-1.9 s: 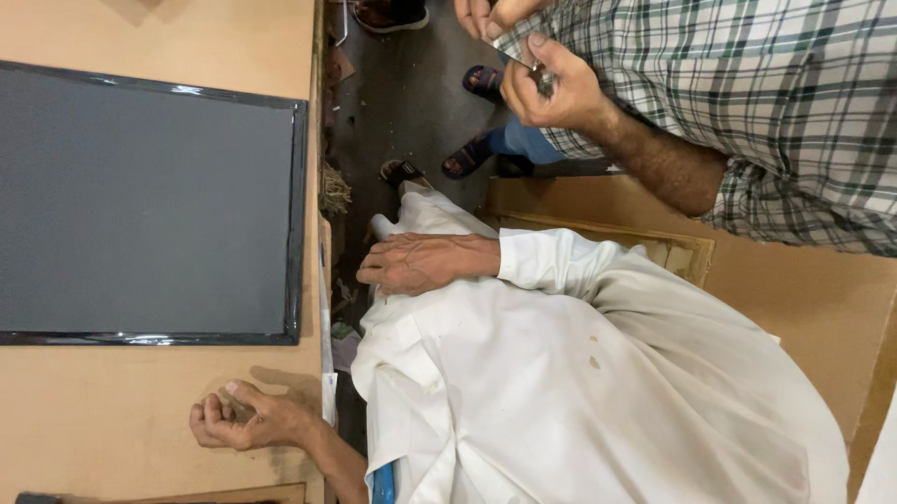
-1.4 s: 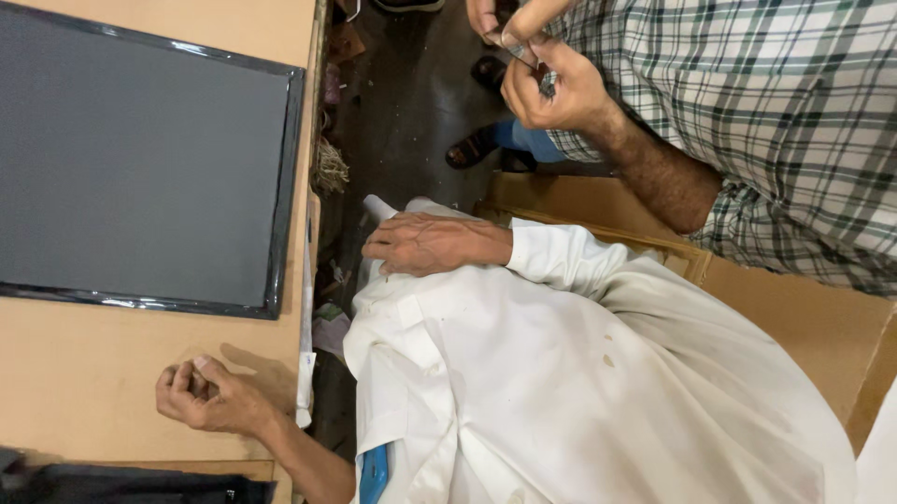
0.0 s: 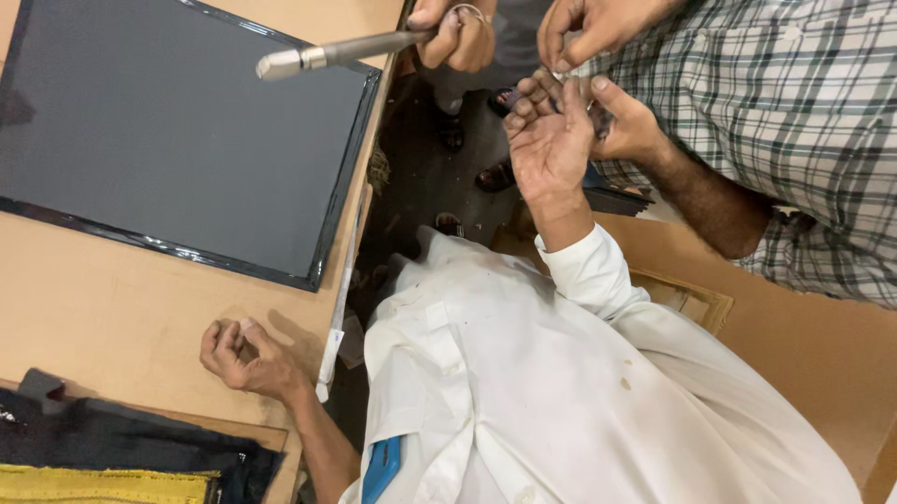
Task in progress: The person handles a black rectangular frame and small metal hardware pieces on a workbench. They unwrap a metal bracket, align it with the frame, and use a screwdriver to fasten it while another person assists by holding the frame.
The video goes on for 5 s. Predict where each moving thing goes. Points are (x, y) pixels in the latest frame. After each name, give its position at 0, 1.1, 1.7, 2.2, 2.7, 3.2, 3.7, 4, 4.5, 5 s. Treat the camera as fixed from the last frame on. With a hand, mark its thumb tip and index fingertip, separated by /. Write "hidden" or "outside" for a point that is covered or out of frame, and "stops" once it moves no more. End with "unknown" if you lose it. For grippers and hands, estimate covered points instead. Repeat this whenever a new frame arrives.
triangular mirror piece: hidden hidden hidden hidden (541, 102) (541, 102) (513, 132) (487, 152) (471, 170) (467, 179)
left hand: (244, 325)/(239, 324) (444, 206)/(437, 191) (448, 281)/(443, 265) (442, 279)/(438, 262) (437, 279)/(434, 264) (417, 275)/(411, 272) (424, 270)/(418, 257) (466, 196)/(466, 170) (453, 171)/(455, 174) (422, 165)/(430, 167)
right hand: (577, 79)/(541, 78) (567, 81)/(533, 86) (560, 90)/(531, 89) (565, 101)/(516, 101) (533, 124)/(502, 118) (529, 139)/(497, 134) (525, 143)/(521, 147) (501, 163)/(499, 169) (489, 175)/(484, 179) (484, 180)/(481, 186)

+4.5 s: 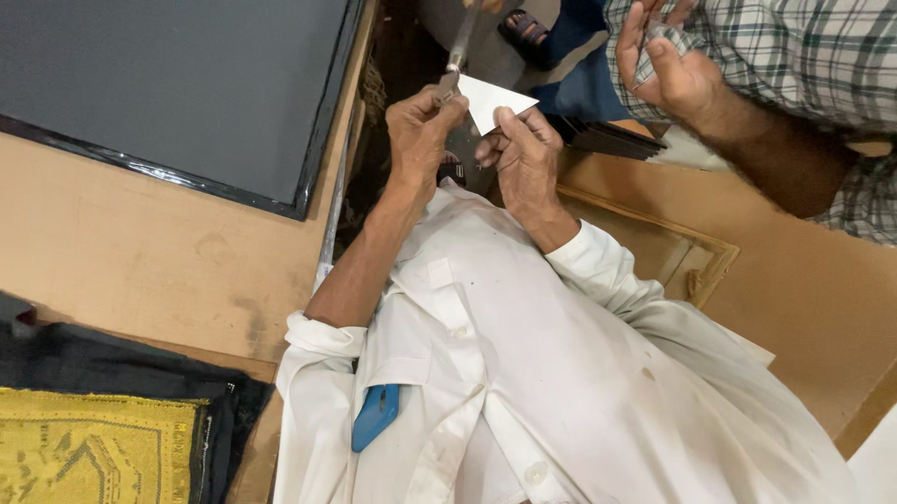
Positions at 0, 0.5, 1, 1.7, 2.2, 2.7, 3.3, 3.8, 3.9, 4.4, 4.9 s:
triangular mirror piece: (491, 101) (485, 112) (478, 107) (475, 99) (478, 92) (483, 87) (490, 89) (480, 90) (480, 88) (475, 91) (458, 107)
left hand: (466, 103)/(468, 107) (432, 92)/(441, 96) (446, 125)/(450, 130) (452, 121)/(441, 142) (457, 133)/(441, 161) (453, 136)/(434, 163) (454, 138)/(438, 162) (464, 113)/(463, 108) (465, 111)/(466, 109) (468, 112)/(467, 113) (445, 118)/(446, 119)
right hand: (506, 112)/(499, 116) (500, 116)/(495, 124) (497, 117)/(490, 121) (494, 108)/(488, 114) (496, 100)/(489, 105) (502, 95)/(498, 105) (503, 98)/(497, 104) (493, 100)/(488, 102) (494, 100)/(489, 102) (508, 102)/(496, 110) (540, 88)/(524, 70)

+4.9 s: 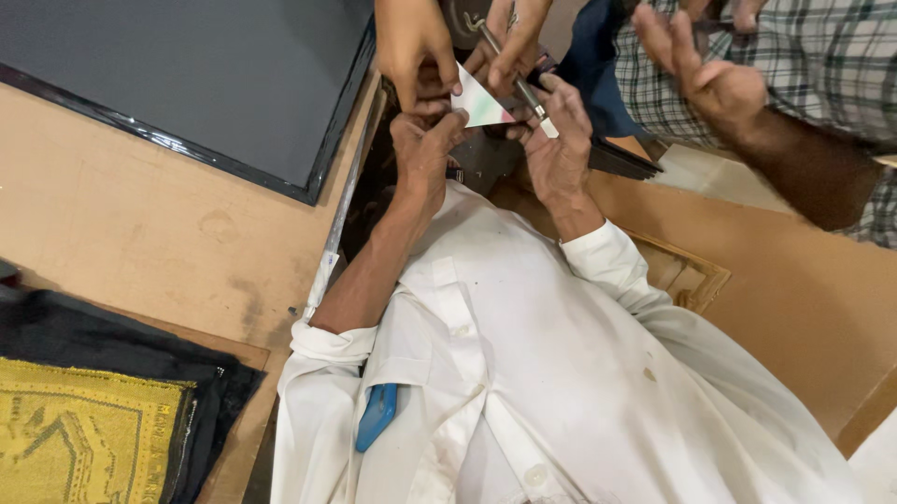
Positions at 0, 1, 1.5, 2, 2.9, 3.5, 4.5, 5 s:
metal glass cutter with string loop: (513, 74) (513, 74) (513, 74) outside (355, 185) (362, 114) outside (255, 14)
left hand: (461, 116)/(462, 117) (410, 162)/(414, 163) (357, 200)/(358, 199) (349, 214)/(347, 214) (281, 217)/(258, 195) (512, 408)/(532, 409) (342, 223)/(308, 194) (396, 217)/(369, 194)
right hand: (559, 97)/(543, 78) (467, 136)/(463, 125) (421, 155)/(411, 124) outside (328, 206)/(308, 195) (345, 128)/(316, 121) outside (264, 98)/(225, 92)

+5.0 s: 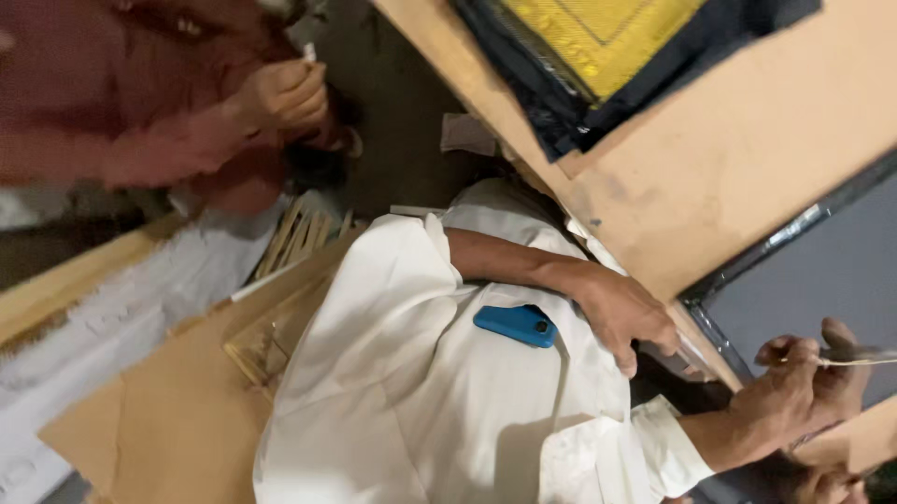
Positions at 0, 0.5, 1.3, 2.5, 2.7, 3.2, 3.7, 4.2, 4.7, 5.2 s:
metal glass cutter with string loop: (841, 360) (854, 177) (762, 205) (656, 377) (652, 354) (643, 316) (640, 305) (622, 347) (608, 342) (581, 327)
lit cigarette: (308, 55) (308, 55) (326, 111) (548, 443) (532, 406) (576, 407) (551, 422) (496, 420) (757, 106) (681, 195)
left hand: (630, 373)/(650, 349) (441, 176)/(414, 139) (364, 157)/(339, 116) (532, 446)/(475, 465) (487, 428)/(440, 445) (520, 416)/(500, 492) (475, 383)/(493, 465) (469, 360)/(521, 393) (679, 219)/(758, 112) (607, 250)/(685, 207)
right hand: (797, 346)/(820, 322) (799, 198)/(783, 200) (730, 224)/(722, 215) (630, 352)/(622, 345) (620, 330)/(615, 325) (611, 299)/(608, 295) (613, 286)/(605, 283) (615, 312)/(622, 296) (602, 303)/(616, 298) (582, 292)/(594, 290)

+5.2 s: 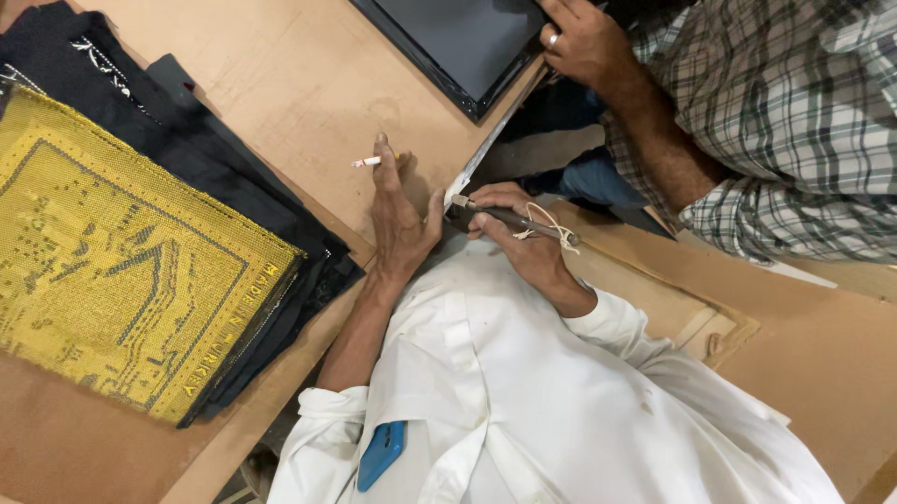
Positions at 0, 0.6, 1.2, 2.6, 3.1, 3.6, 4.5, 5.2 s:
triangular mirror piece: hidden hidden hidden hidden hidden (478, 19) (344, 108) (346, 104)
metal glass cutter with string loop: (516, 220) (514, 219) (524, 207) hidden hidden outside (501, 89) (444, 83)
lit cigarette: (371, 161) (374, 161) (372, 162) (367, 167) (365, 168) (300, 135) hidden hidden
left hand: (436, 190)/(382, 146) (435, 192)/(389, 147) (432, 192)/(384, 147) (429, 190)/(383, 148) (426, 187)/(378, 152) (399, 145)/(308, 119) (324, 104)/(316, 54) (348, 118)/(311, 61)

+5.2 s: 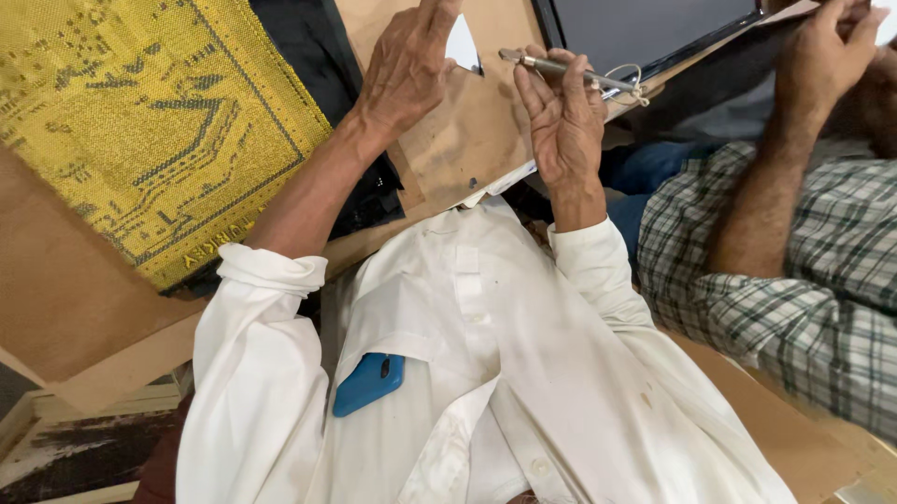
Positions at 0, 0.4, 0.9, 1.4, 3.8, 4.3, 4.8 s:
triangular mirror piece: (462, 46) (462, 48) (459, 47) (457, 45) hidden (459, 48) (465, 69)
metal glass cutter with string loop: (568, 71) (564, 48) (524, 30) (517, 30) (530, 49) (503, 20) (503, 20)
left hand: (451, 60)/outside (453, 57)/outside (431, 47)/outside (432, 48)/outside unknown
right hand: (582, 63)/(553, 61) (554, 37)/(539, 27) (505, 27)/(501, 20) (493, 35)/(489, 25) (515, 41)/(527, 39) (461, 70)/(499, 70) (468, 99)/(512, 120)

